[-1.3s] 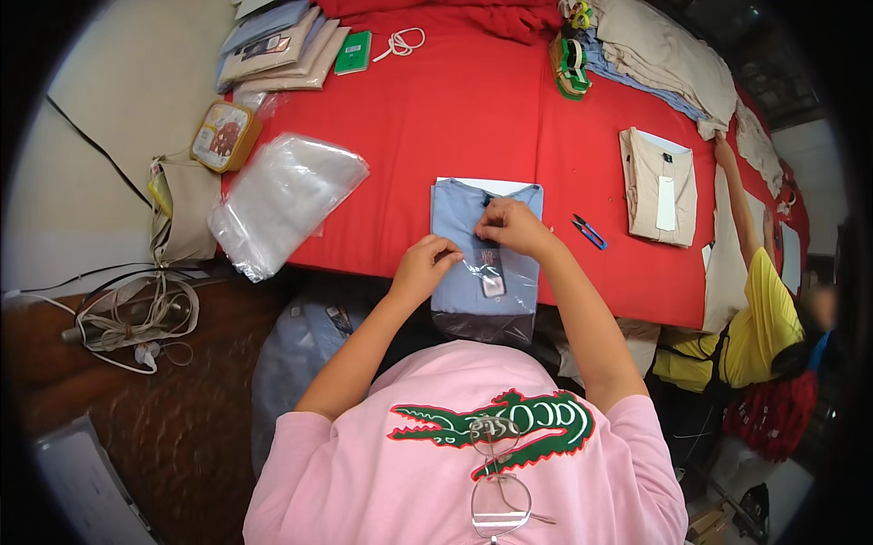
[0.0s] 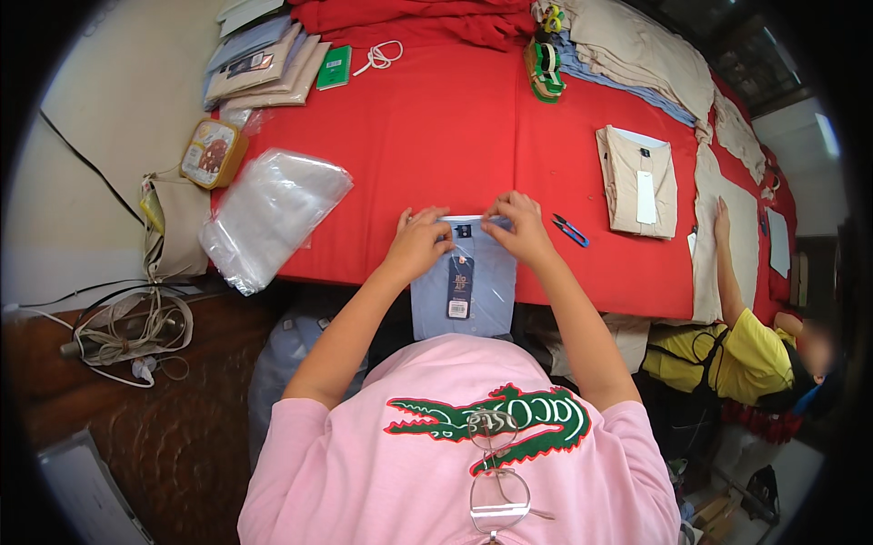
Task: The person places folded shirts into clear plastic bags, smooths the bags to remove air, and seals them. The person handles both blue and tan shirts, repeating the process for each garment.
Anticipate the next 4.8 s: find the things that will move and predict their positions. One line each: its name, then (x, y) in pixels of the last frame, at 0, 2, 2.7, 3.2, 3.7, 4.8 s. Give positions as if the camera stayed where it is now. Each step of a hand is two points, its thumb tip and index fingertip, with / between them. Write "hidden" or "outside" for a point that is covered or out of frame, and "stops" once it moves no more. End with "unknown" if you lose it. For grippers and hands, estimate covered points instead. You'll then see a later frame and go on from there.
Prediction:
folded light blue shirt: (464, 279) (492, 147) (466, 190) (466, 185) (466, 203) (468, 184)
clear plastic bag: (464, 283) (513, 138) (467, 210) (467, 207) (466, 220) (468, 204)
left hand: (452, 242)/(443, 238) (457, 56)/(446, 49) (421, 287)/(419, 267) (443, 239)/(450, 207) (429, 256)/(431, 246) (476, 203)/(483, 164)
right hand: (486, 229)/(489, 216) (652, 67)/(651, 59) (525, 299)/(524, 286) (495, 241)/(490, 211) (514, 267)/(506, 245) (495, 196)/(503, 171)

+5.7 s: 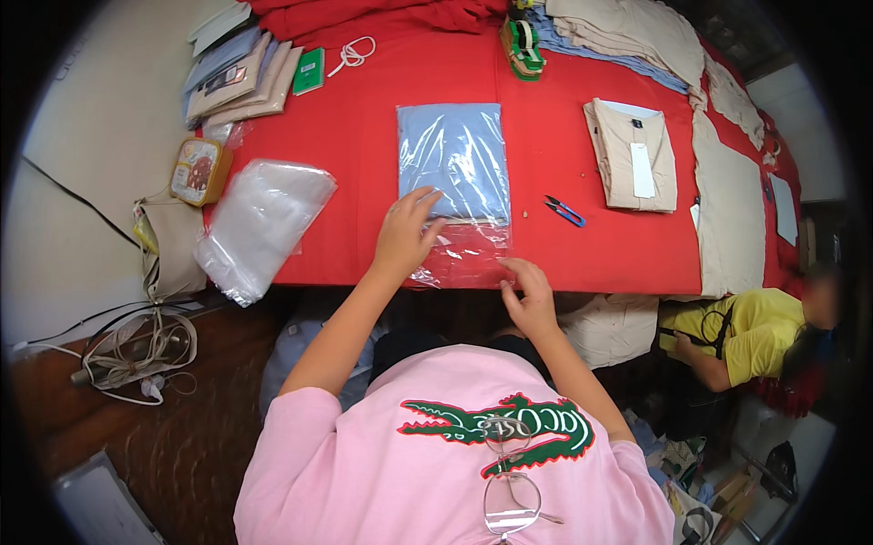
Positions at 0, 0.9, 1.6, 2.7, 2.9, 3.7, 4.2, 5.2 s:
left hand: (435, 223)/(434, 194) (412, 264)/(417, 258) (408, 253)/(412, 245) (409, 255)/(412, 257) (409, 254)/(410, 256) (419, 255)/(418, 254) (426, 259)/(418, 251) (423, 259)/(417, 247)
right hand: (503, 285)/(501, 263) (438, 281)/(432, 258) (444, 251)/(444, 235) (427, 267)/(426, 253) (424, 267)/(421, 253) (419, 284)/(417, 276) (410, 320)/(409, 313) (428, 281)/(420, 270)

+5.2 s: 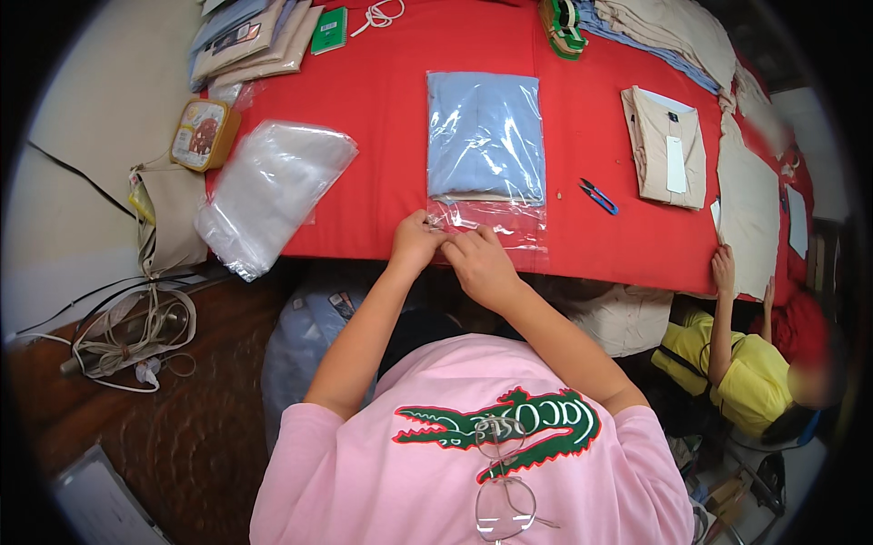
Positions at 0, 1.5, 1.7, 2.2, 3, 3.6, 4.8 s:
folded light blue shirt: (486, 136) (486, 136) (486, 136) (486, 136) (487, 143) (482, 136) (423, 169)
clear plastic bag: (486, 161) (487, 166) (489, 167) (487, 166) (485, 147) (481, 138) (424, 170)
left hand: (450, 234)/(443, 222) (505, 150)/(511, 113) (508, 163)/(521, 130) (466, 265)/(487, 217) (445, 162)/(440, 181) (489, 135)/(484, 102) (360, 171)/(428, 171)
right hand: (457, 259)/(449, 247) (512, 274)/(500, 258) (513, 278)/(499, 259) (523, 263)/(527, 255) (528, 170)/(532, 173) (495, 143)/(503, 111) (486, 144)/(460, 129)

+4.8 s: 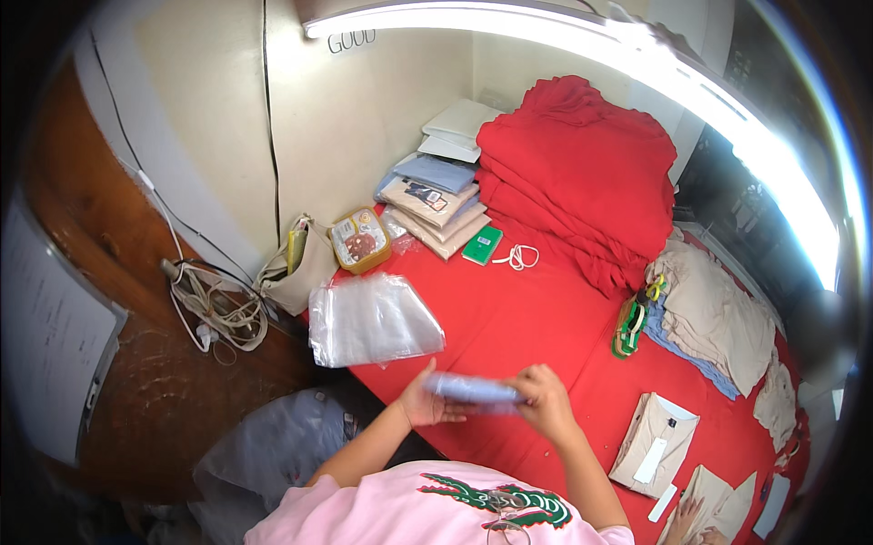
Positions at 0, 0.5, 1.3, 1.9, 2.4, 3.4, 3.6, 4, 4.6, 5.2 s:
folded light blue shirt: (473, 391) (441, 192) (441, 171) stops
clear plastic bag: (473, 391) (441, 191) (441, 171) stops
clear plastic bag: hidden hidden (372, 323) (370, 316) (361, 303) (427, 286) (506, 457) outside outside outside
left hand: (437, 362)/(476, 390) (424, 189)/(425, 189) (412, 339)/(412, 322) (385, 306)/(398, 302) (349, 297)/(348, 287) (365, 333)/(362, 317) (445, 360)/(449, 358) (614, 451)/(612, 455) (636, 441)/(626, 438) (643, 416)/(645, 394)
right hand: (518, 398)/(509, 382) (511, 387)/(512, 366) (453, 384)/(448, 368) (410, 307)/(386, 286) (366, 272)/(367, 270) (499, 277)/(486, 305) (586, 450)/(549, 459) outside outside outside

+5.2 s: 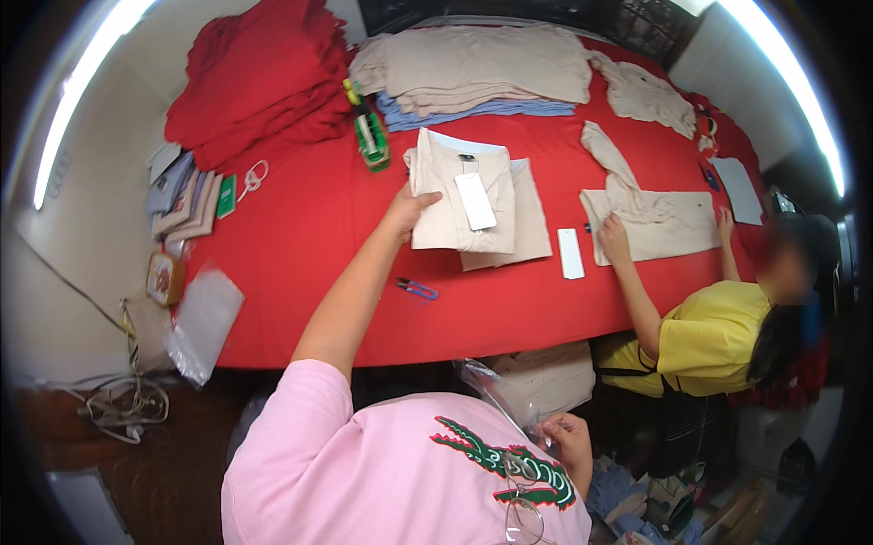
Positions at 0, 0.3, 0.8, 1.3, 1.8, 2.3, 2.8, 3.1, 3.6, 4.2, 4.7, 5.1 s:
clear plastic bag: (502, 396) (491, 389) (431, 382) (408, 386) (402, 390) (416, 366) (400, 366) (386, 345) (401, 334) (409, 351) (401, 343) (393, 370)
folded tan shirt with tag: (462, 193) (324, 298) (301, 318) (301, 314) (303, 313) (275, 320) (290, 320) (301, 318) (301, 315) (305, 315) (301, 315) (293, 316)
left hand: (437, 195)/(430, 177) (309, 303)/(306, 284) (345, 324)/(333, 317) (346, 317)/(348, 292) (364, 290)/(372, 268) (292, 301)/(291, 285) (308, 351)/(312, 337) (313, 310)/(309, 303) (320, 301)/(316, 297) (319, 317)/(321, 298) (315, 330)/(314, 315) (321, 330)/(318, 305)
right hand: (546, 424)/(542, 427) (524, 390)/(523, 394) (421, 380)/(422, 382) (393, 390)/(394, 392) (386, 388)/(386, 388) (442, 371)/(435, 361) (381, 326)/(389, 324) (338, 308)/(340, 297) (337, 302)/(337, 296) (348, 324)/(338, 309) (338, 311)/(342, 304) (364, 331)/(373, 327)

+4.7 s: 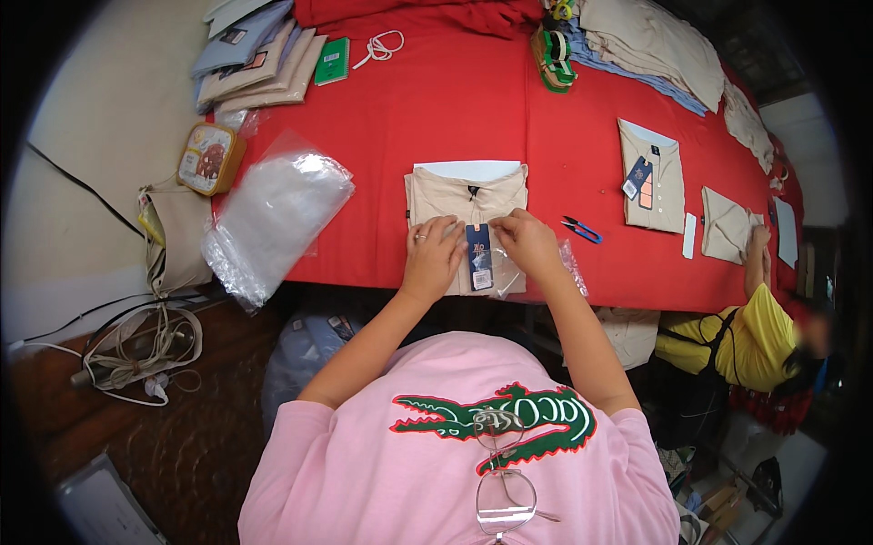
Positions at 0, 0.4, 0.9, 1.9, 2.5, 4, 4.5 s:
clear plastic bag: (539, 277) (533, 305) (513, 344) (530, 375) (596, 352) (574, 334) (573, 350)
folded tan shirt with tag: (467, 228) (468, 228) (472, 227) (475, 246) (496, 266) stops
left hand: (461, 246)/(462, 227) (481, 249)/(481, 219) (480, 229)/(481, 203) (417, 275)/(406, 261) (570, 352)/(576, 340) (536, 360)/(540, 329) (574, 347)/(575, 333)
right hand: (496, 230)/(496, 222) (536, 261)/(538, 257) (516, 351)/(516, 344) (530, 382)/(528, 360) (626, 342)/(635, 307) (652, 352)/(646, 347) (589, 386)/(595, 375)

